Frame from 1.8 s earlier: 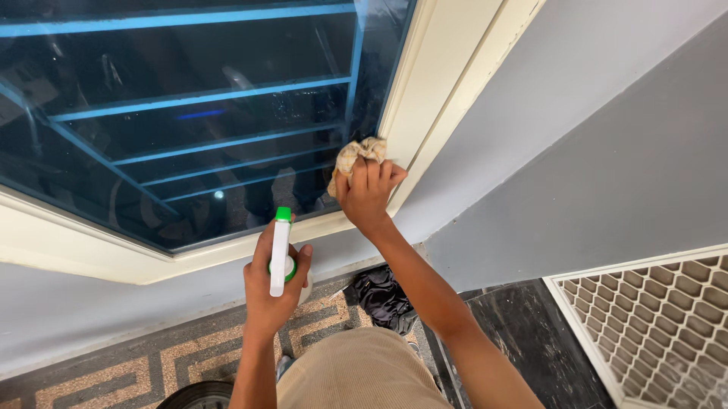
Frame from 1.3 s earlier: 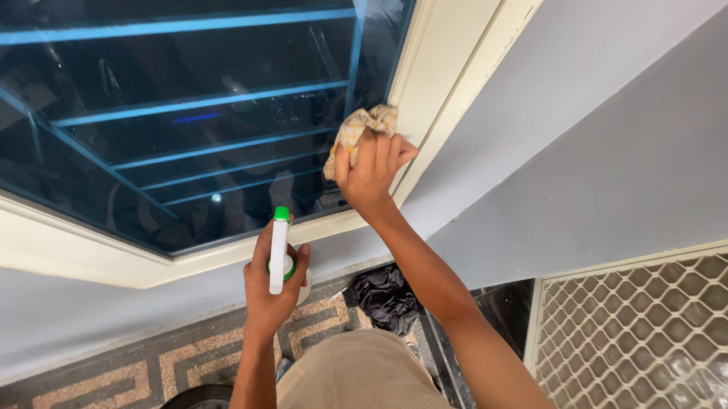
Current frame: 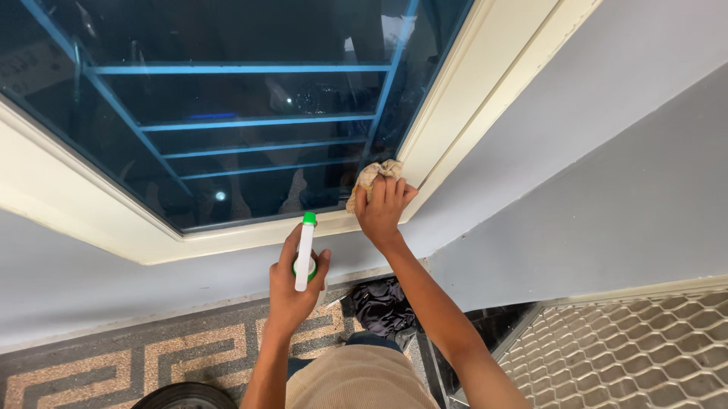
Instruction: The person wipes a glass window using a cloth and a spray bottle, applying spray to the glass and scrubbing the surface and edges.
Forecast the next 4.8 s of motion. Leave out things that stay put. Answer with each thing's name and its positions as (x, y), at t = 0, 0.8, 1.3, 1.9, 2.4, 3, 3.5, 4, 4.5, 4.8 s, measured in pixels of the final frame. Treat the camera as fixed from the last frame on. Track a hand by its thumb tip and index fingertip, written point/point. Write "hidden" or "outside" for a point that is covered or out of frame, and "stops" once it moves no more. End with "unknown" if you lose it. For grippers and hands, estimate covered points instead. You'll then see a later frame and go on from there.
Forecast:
white spray bottle with green nozzle: (305, 258) (301, 263) (297, 267) (296, 265) (290, 269) (280, 270) (269, 268) (260, 269) (247, 259) (239, 257)
beige cleaning cloth: (373, 180) (366, 182) (367, 162) (363, 130) (359, 179) (363, 170) (344, 184) (348, 191) (315, 180) (334, 186)
left hand: (327, 256)/(309, 221) (321, 259)/(298, 227) (316, 263)/(295, 231) (316, 261)/(294, 229) (309, 265)/(288, 235) (300, 265)/(278, 233) (290, 263)/(269, 233) (281, 263)/(260, 232) (270, 253)/(246, 222) (261, 252)/(237, 219)
right hand: (363, 185)/(373, 177) (354, 189)/(364, 182) (353, 168)/(365, 161) (351, 137)/(366, 129) (348, 185)/(357, 179) (353, 174)/(363, 167) (331, 191)/(341, 188) (334, 199)/(343, 195) (301, 192)/(310, 186) (319, 197)/(328, 189)

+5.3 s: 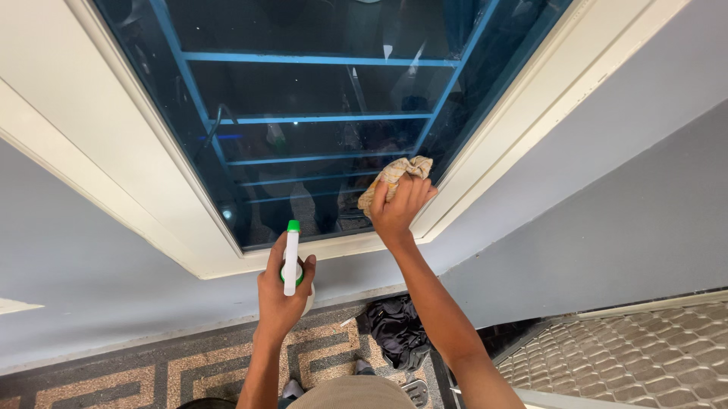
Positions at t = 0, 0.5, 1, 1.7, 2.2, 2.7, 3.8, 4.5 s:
white spray bottle with green nozzle: (292, 266) (270, 268) (231, 274) (154, 291) (130, 294) (161, 293) (298, 290) (267, 296)
beige cleaning cloth: (394, 177) (366, 185) (327, 171) (257, 149) (177, 49) (215, 137) (402, 191) (370, 157)
left hand: (312, 260)/(292, 230) (293, 260)/(271, 228) (260, 260)/(236, 226) (190, 270)/(163, 236) (170, 273)/(138, 238) (197, 273)/(171, 240) (321, 278)/(300, 243) (293, 276)/(262, 245)
right hand: (383, 178)/(393, 178) (355, 191)/(364, 186) (312, 181)/(323, 171) (237, 163)/(248, 151) (153, 67)/(162, 37) (200, 160)/(205, 144) (392, 197)/(402, 192) (358, 160)/(369, 151)

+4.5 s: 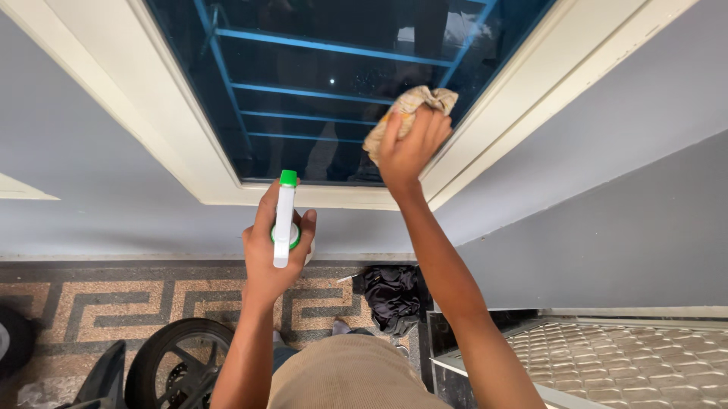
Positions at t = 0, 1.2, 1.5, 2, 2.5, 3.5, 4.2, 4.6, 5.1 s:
white spray bottle with green nozzle: (284, 227) (270, 202) (237, 217) (222, 220) (252, 219) (323, 218) (320, 220) (274, 218) (240, 211)
beige cleaning cloth: (409, 115) (407, 150) (421, 127) (268, 56) (408, 115) (492, 90) (446, 141) (391, 66) (312, 127)
left hand: (312, 215)/(288, 177) (293, 200)/(274, 161) (264, 210)/(242, 172) (254, 208)/(232, 172) (280, 211)/(266, 174) (347, 211)/(335, 175) (343, 214)/(327, 177) (301, 207)/(283, 172) (271, 201)/(254, 167)
right hand: (396, 116)/(410, 108) (399, 146)/(412, 143) (414, 122)/(431, 116) (253, 80)/(263, 58) (388, 120)/(407, 112) (468, 99)/(492, 89) (432, 144)/(444, 141) (362, 77)/(385, 62) (296, 138)/(308, 127)

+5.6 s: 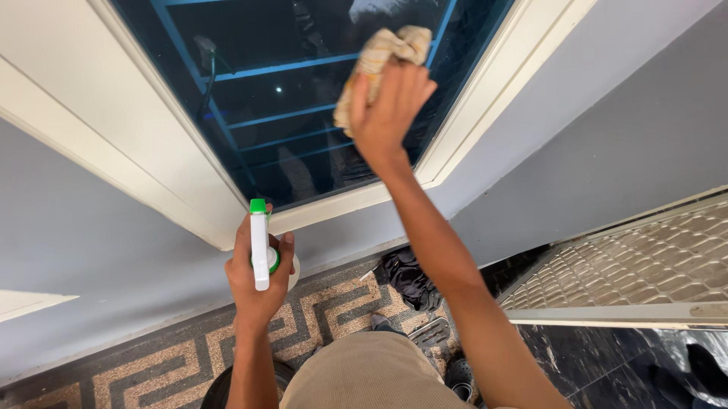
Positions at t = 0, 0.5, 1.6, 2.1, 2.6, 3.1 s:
white spray bottle with green nozzle: (263, 252) (280, 243) (360, 218) (365, 226) (365, 226) (367, 215)
beige cleaning cloth: (381, 66) (362, 136) (443, 82) (414, 154) (427, 119) (415, 161)
left hand: (289, 236)/(266, 206) (304, 229)/(282, 198) (379, 211)/(359, 182) (384, 217)/(360, 189) (382, 218)/(361, 191) (383, 210)/(360, 187)
right hand: (360, 74)/(379, 65) (347, 147)/(359, 139) (427, 98)/(442, 80) (405, 162)/(411, 152) (416, 123)/(427, 117) (406, 166)/(414, 159)

